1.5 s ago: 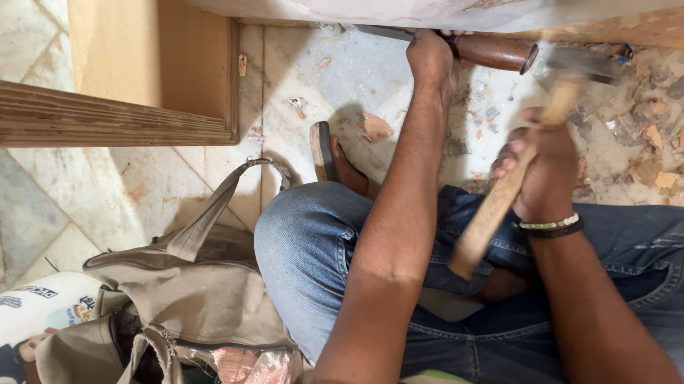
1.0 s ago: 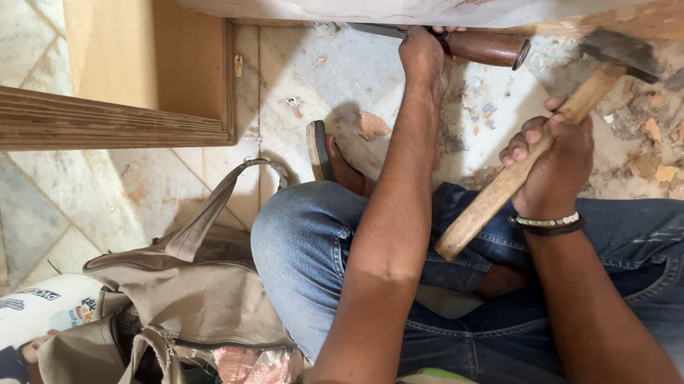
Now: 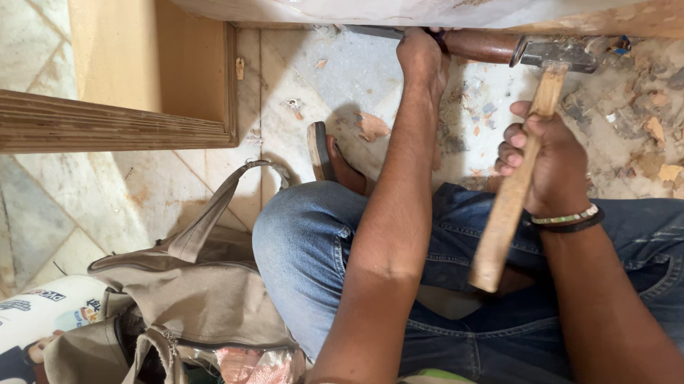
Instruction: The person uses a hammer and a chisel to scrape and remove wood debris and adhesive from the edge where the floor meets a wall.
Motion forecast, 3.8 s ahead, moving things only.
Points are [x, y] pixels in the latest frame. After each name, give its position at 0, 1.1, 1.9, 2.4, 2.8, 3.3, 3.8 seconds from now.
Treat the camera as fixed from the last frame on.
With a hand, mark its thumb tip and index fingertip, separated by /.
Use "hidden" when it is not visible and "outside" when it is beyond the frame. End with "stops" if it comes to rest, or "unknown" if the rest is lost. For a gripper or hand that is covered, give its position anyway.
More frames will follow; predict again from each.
wooden-handled hammer: [526, 158] [525, 152] [518, 150] [525, 144] [521, 148] [528, 152] [517, 147]
left hand: [415, 22]/[430, 22] [413, 27]/[427, 18] [409, 22]/[426, 14] [408, 23]/[424, 15] [405, 19]/[424, 12] [408, 21]/[425, 13] [399, 17]/[419, 12]
right hand: [545, 115]/[528, 106] [536, 114]/[521, 103] [536, 114]/[522, 103] [542, 113]/[529, 100] [536, 113]/[522, 100] [538, 115]/[524, 104] [529, 116]/[517, 105]

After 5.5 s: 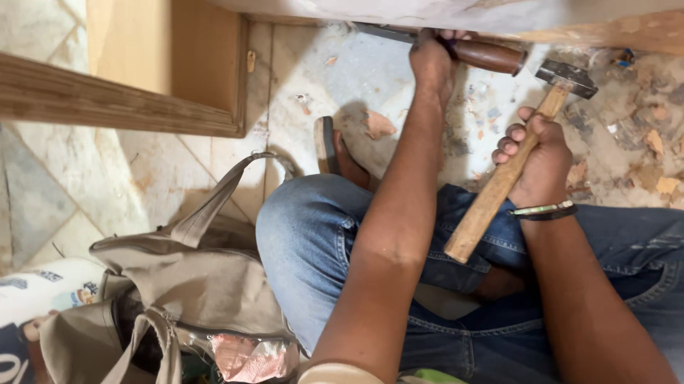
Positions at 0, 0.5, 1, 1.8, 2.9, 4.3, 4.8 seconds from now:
wooden-handled chisel: [451, 47] [452, 55] [449, 60] [448, 57] [446, 54] [440, 56] [400, 57]
wooden-handled hammer: [517, 158] [521, 153] [519, 156] [524, 151] [511, 166] [506, 168] [518, 159]
left hand: [431, 28]/[443, 26] [432, 34]/[446, 38] [427, 39]/[441, 33] [425, 36]/[439, 29] [422, 37]/[433, 28] [419, 34]/[433, 31] [379, 43]/[396, 37]

